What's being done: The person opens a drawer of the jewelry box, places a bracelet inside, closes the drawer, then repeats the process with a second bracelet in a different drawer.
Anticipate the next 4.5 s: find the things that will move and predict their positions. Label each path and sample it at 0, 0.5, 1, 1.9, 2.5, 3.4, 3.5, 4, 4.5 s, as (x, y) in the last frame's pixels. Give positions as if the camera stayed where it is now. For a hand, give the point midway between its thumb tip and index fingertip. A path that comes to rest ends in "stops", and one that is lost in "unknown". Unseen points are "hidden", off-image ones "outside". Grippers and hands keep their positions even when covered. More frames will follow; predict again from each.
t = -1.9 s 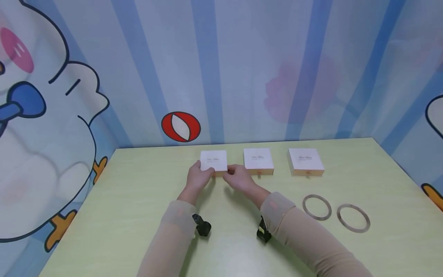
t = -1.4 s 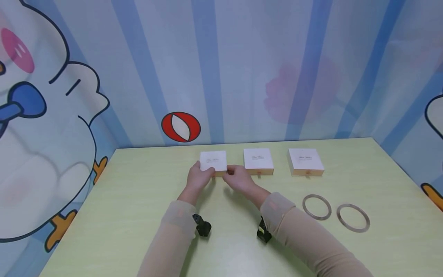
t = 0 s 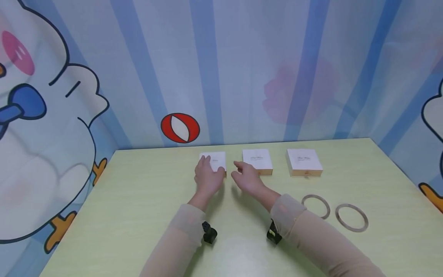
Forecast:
white jewelry box with drawer: (258, 161) (258, 161) (258, 161) (258, 161) (257, 162) (256, 166) (256, 167) (255, 171) (255, 173)
left hand: (215, 159) (223, 159) (229, 158) (240, 164) (245, 166) (243, 169) (242, 170) (245, 173) (244, 175)
right hand: (232, 164) (241, 160) (252, 157) (265, 160) (266, 163) (266, 166) (266, 167) (267, 169) (268, 171)

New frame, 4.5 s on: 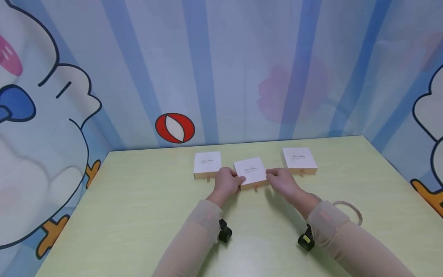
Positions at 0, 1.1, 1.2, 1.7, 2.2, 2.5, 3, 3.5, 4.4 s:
right hand: (263, 171) (263, 175) (264, 176) (265, 178) (261, 181) (258, 184) (255, 188) (254, 190) (255, 191)

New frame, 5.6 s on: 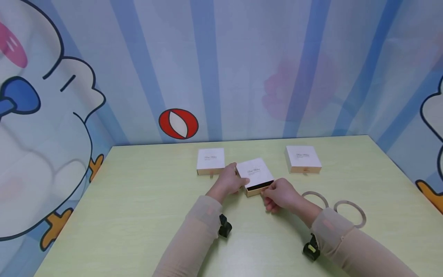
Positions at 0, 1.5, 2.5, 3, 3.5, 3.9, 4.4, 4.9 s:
right hand: (260, 192) (261, 196) (263, 198) (263, 199) (264, 200) stops

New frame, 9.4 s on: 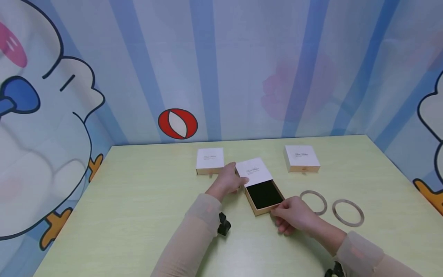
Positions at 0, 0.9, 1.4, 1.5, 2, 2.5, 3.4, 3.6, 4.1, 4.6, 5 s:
right hand: (268, 210) (272, 207) (277, 206) (278, 206) (284, 202) (291, 198) (301, 192) (305, 191) (311, 189) (316, 189) (316, 191)

